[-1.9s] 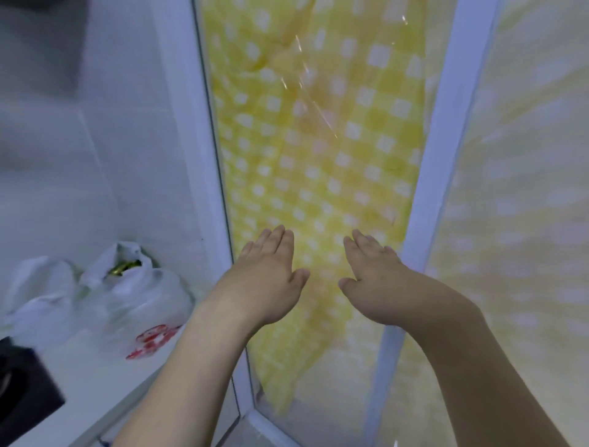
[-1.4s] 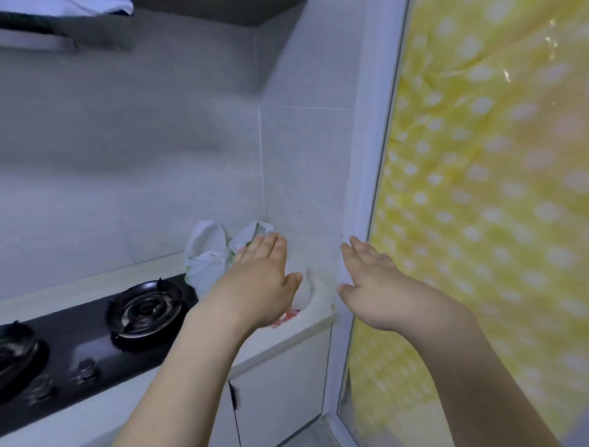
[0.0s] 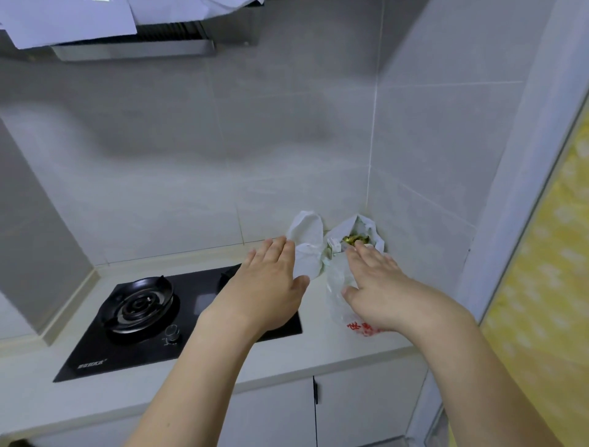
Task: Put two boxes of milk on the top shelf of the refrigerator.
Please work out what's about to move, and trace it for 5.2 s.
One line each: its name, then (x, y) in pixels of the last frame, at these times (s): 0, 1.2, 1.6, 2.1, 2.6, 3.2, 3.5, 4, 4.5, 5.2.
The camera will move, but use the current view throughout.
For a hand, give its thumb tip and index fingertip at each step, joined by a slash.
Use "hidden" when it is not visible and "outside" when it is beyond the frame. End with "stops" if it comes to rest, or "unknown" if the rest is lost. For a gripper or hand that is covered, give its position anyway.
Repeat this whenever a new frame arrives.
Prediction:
white and green milk carton: hidden (335, 247) (335, 247) (335, 242) (336, 249) (323, 204) (301, 194) (259, 208) (230, 223) (135, 300)
white and green milk carton: hidden (363, 243) (363, 243) (360, 246) (361, 251) (352, 212) (333, 199) (289, 202) (258, 211) (174, 269)
left hand: (304, 269)/(291, 233) (331, 201)/(326, 186) (333, 212)/(331, 201) (339, 240)/(331, 230) (340, 247)/(332, 238) (330, 203)/(315, 196) (310, 187)/(288, 183) (265, 198)/(241, 196) (239, 208)/(208, 216) (150, 272)/(92, 299)
right hand: (343, 279)/(347, 240) (361, 213)/(368, 199) (360, 222)/(369, 216) (353, 241)/(371, 243) (356, 249)/(369, 248) (349, 210)/(360, 204) (329, 197)/(340, 191) (283, 200)/(293, 192) (252, 208)/(257, 198) (163, 265)/(165, 249)

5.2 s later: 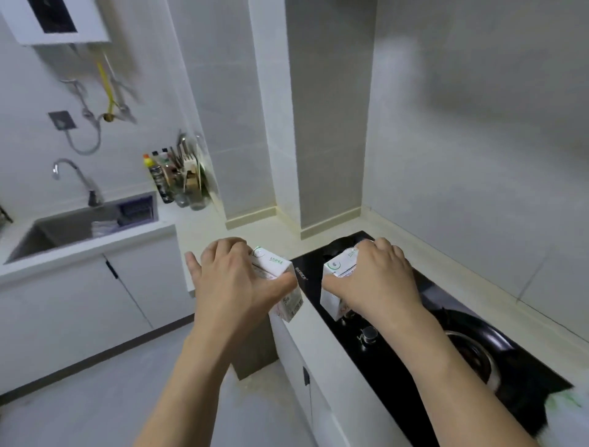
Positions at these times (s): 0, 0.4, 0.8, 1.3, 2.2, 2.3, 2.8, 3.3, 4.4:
white and green milk carton: (278, 282) (160, 304) (27, 357) outside hidden hidden hidden hidden hidden
white and green milk carton: (339, 282) (220, 288) (111, 313) outside hidden hidden hidden hidden hidden
left hand: (291, 274)/(255, 254) (160, 293)/(127, 279) (23, 342)/outside outside unknown
right hand: (326, 271)/(353, 252) (204, 281)/(232, 259) (86, 311)/(119, 279) outside unknown

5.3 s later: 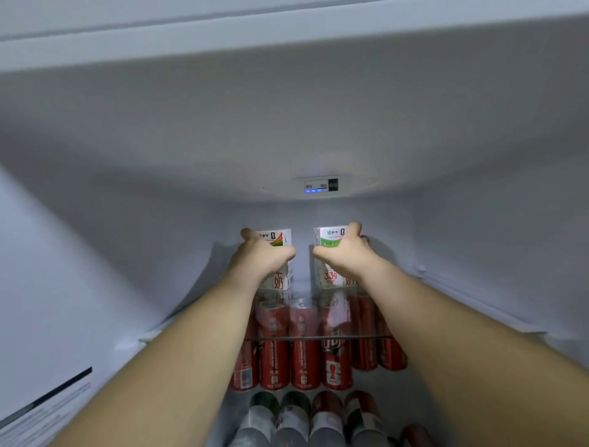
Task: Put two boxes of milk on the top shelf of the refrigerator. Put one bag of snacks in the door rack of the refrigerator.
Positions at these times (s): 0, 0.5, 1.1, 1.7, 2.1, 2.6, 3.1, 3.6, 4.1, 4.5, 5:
white and green milk carton: (275, 261) (284, 257) (291, 257) (288, 259) (288, 259) (288, 259) (288, 259) (288, 259) hidden hidden hidden
left hand: (285, 253)/(251, 237) (295, 261)/(270, 246) (298, 259)/(280, 248) (275, 242)/(250, 244) (259, 293)/(240, 260) outside outside unknown
right hand: (316, 248)/(349, 230) (321, 259)/(343, 244) (317, 260)/(339, 246) (335, 266)/(372, 240) (311, 310)/(352, 253) outside outside unknown

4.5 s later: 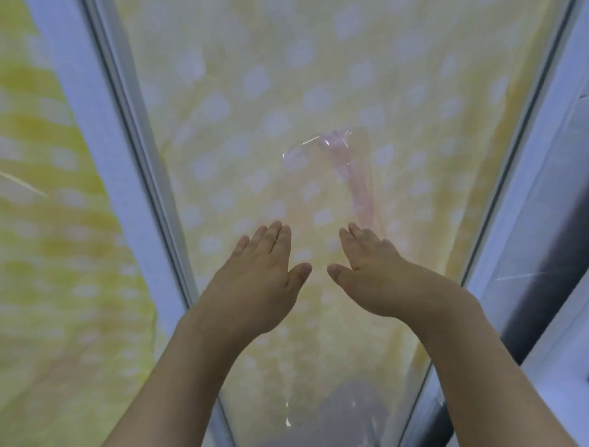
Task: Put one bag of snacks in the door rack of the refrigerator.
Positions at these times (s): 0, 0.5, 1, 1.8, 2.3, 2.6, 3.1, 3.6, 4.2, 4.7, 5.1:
left hand: (306, 259)/(286, 218) (176, 284)/(145, 242) outside unknown
right hand: (329, 258)/(341, 222) (221, 279)/(226, 234) outside unknown

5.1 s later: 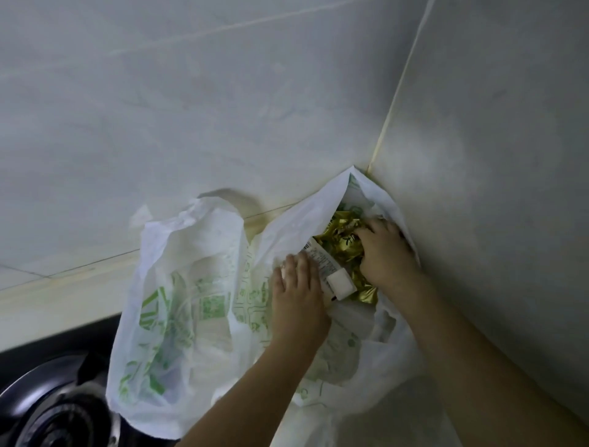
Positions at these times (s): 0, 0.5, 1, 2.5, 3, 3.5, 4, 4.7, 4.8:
cream and brown coconut snack bag: (324, 272) (313, 273) (328, 322) hidden hidden hidden hidden hidden hidden
left hand: (326, 300)/(309, 252) (314, 308)/(315, 287) (288, 298)/(294, 297) unknown
right hand: (366, 255)/(354, 228) (365, 238)/(355, 239) (377, 218)/(366, 224) unknown

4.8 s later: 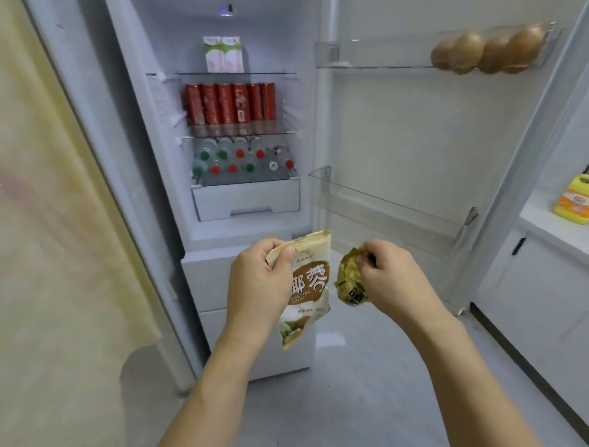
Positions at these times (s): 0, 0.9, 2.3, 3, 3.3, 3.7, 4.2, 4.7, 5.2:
cream and brown coconut snack bag: (305, 286) (207, 288) (290, 137) (334, 142) (328, 163) stops
gold foil snack packet: (352, 278) (255, 264) (325, 145) (353, 163) (351, 173) (346, 181) (342, 185) (342, 194) (342, 194)
left hand: (288, 245)/(295, 256) (179, 249)/(189, 258) (272, 116)/(277, 119) (324, 121)/(327, 123) (322, 143)/(324, 147) (315, 148)/(318, 153) (316, 151)/(318, 152) (319, 150)/(321, 152) (306, 138)/(310, 148)
right hand: (367, 255)/(362, 266) (264, 236)/(258, 247) (335, 132)/(331, 137) (360, 152)/(358, 157) (357, 163)/(354, 168) (349, 173)/(346, 176) (339, 178)/(342, 181) (335, 179)/(342, 187) (326, 160)/(330, 166)

